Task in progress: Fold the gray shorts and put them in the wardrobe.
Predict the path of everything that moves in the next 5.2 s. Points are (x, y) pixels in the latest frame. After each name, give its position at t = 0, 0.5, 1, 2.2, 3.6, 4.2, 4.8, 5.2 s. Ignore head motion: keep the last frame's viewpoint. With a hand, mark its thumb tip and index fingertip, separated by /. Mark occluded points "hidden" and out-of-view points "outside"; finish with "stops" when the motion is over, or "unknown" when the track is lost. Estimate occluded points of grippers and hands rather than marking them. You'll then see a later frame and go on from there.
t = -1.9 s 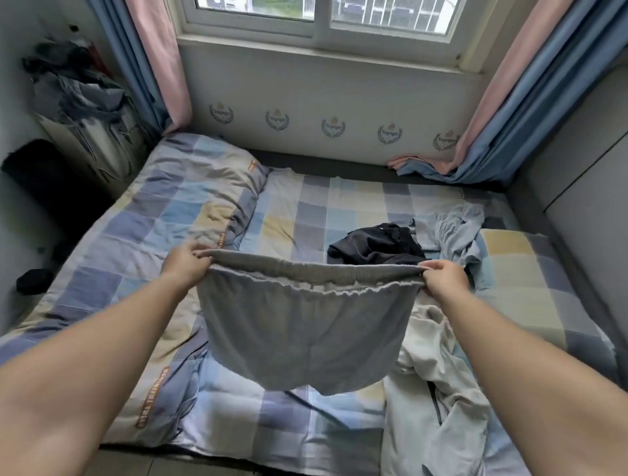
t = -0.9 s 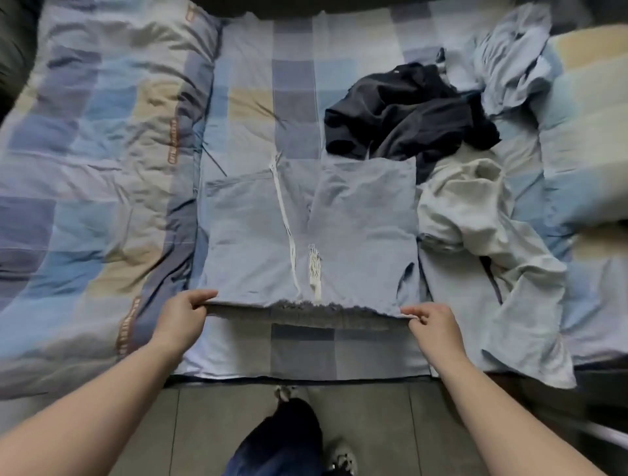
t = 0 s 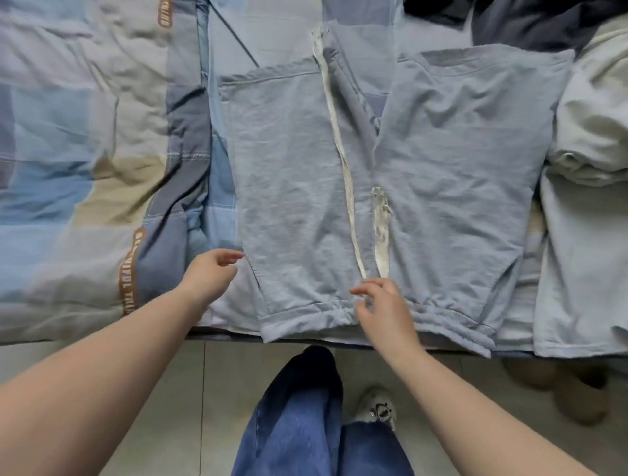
gray drawstring shorts: (378, 196) (363, 187) (366, 183) (482, 196) (450, 215) (468, 243) (434, 191) (437, 186)
left hand: (230, 266)/(241, 253) (233, 180)/(234, 157) (252, 129)/(249, 117) (560, 99)/(573, 49) (385, 328)/(378, 329) (396, 311)/(390, 286) (412, 110)/(413, 123) (393, 192)/(367, 187)
right hand: (358, 299)/(348, 291) (235, 259)/(229, 230) (261, 264)/(256, 257) (491, 259)/(507, 219) (470, 349)/(471, 338) (520, 341)/(497, 336) (533, 136)/(513, 144) (492, 215)/(507, 211)

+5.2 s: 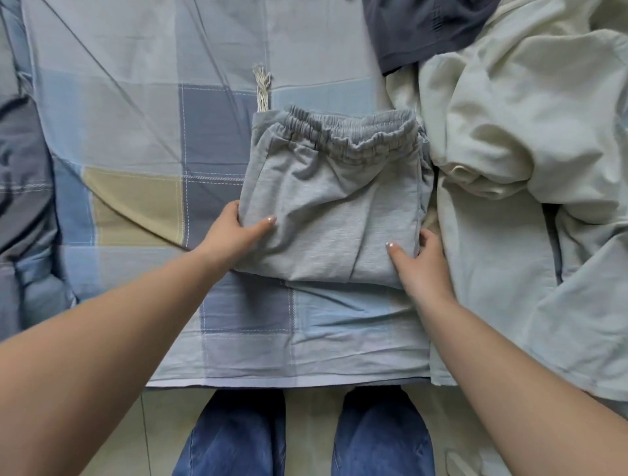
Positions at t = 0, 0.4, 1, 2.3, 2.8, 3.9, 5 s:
gray drawstring shorts: (336, 201) (318, 295) (316, 279) (319, 280) (320, 290) (319, 283) hidden
left hand: (275, 219)/(254, 209) (257, 321)/(244, 309) (273, 171)/(266, 166) (233, 359)/(235, 351) (248, 344)/(238, 312) (261, 267)/(251, 259) unknown
right hand: (390, 238)/(412, 227) (378, 334)/(397, 311) (372, 188)/(385, 180) (386, 362)/(393, 363) (382, 337)/(393, 313) (382, 277)/(396, 267) unknown

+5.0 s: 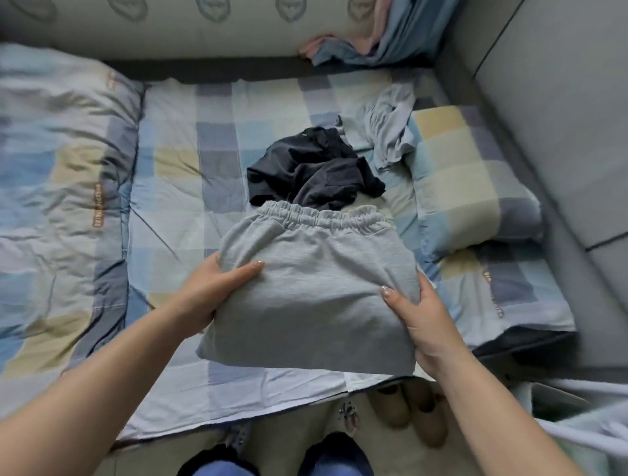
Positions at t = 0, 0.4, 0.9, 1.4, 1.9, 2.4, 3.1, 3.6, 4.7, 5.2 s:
gray drawstring shorts: (314, 290) (350, 392) hidden hidden hidden hidden hidden hidden hidden hidden
left hand: (269, 273)/(265, 253) (248, 345)/(302, 261) unknown
right hand: (381, 287)/(389, 262) (499, 451)/(537, 409) unknown

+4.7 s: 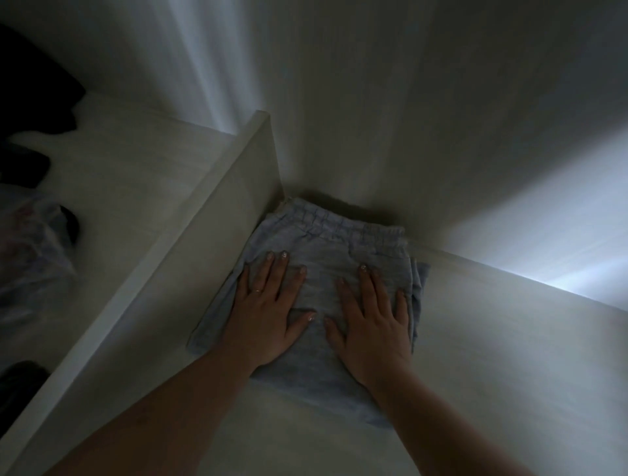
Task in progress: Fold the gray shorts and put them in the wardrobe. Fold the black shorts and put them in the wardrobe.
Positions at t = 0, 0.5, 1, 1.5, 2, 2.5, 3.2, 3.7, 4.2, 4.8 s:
gray drawstring shorts: (319, 306) (321, 293) (337, 304) (337, 304) (337, 304) hidden hidden hidden hidden hidden
left hand: (312, 309)/(299, 270) (316, 295)/(303, 259) (271, 287)/(273, 291) unknown
right hand: (327, 315)/(346, 281) (330, 300)/(348, 270) (345, 299)/(355, 258) unknown

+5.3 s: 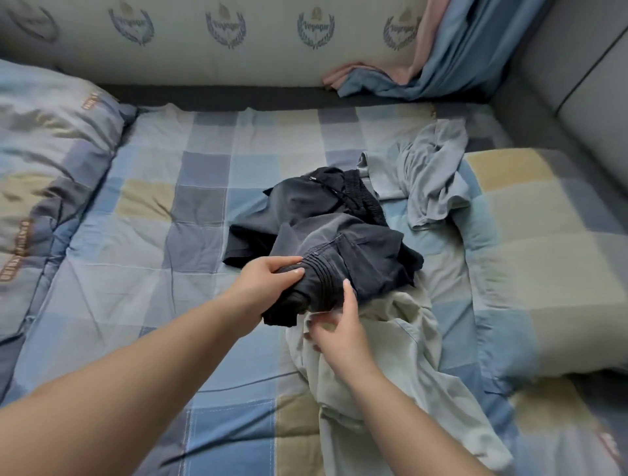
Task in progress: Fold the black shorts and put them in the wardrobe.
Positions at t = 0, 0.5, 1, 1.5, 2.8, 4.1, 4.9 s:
black cargo shorts: (324, 240) (252, 303) outside outside outside outside (46, 131)
left hand: (303, 274)/(308, 261) (108, 307)/(138, 283) unknown
right hand: (308, 321)/(342, 278) (315, 259)/(278, 189) unknown

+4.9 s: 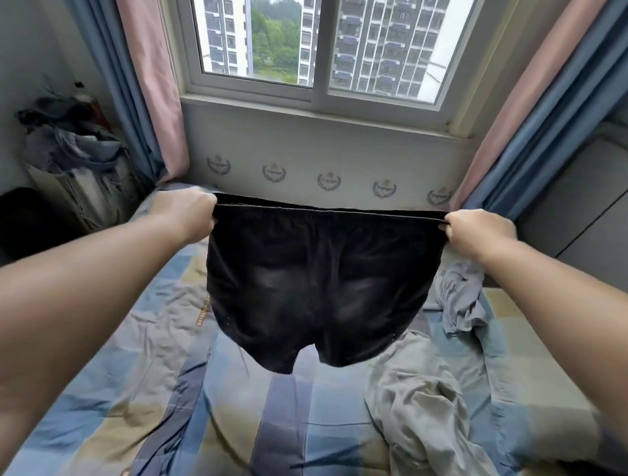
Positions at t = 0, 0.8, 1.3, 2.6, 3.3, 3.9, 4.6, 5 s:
black cargo shorts: (322, 280) (331, 432) (326, 460) (289, 448) (323, 432) (365, 453) stops
left hand: (214, 210)/(207, 207) outside outside outside outside outside outside outside
right hand: (454, 223)/(450, 231) outside outside (223, 430)/(219, 410) (280, 399)/(276, 388) (402, 417)/(398, 395) outside outside

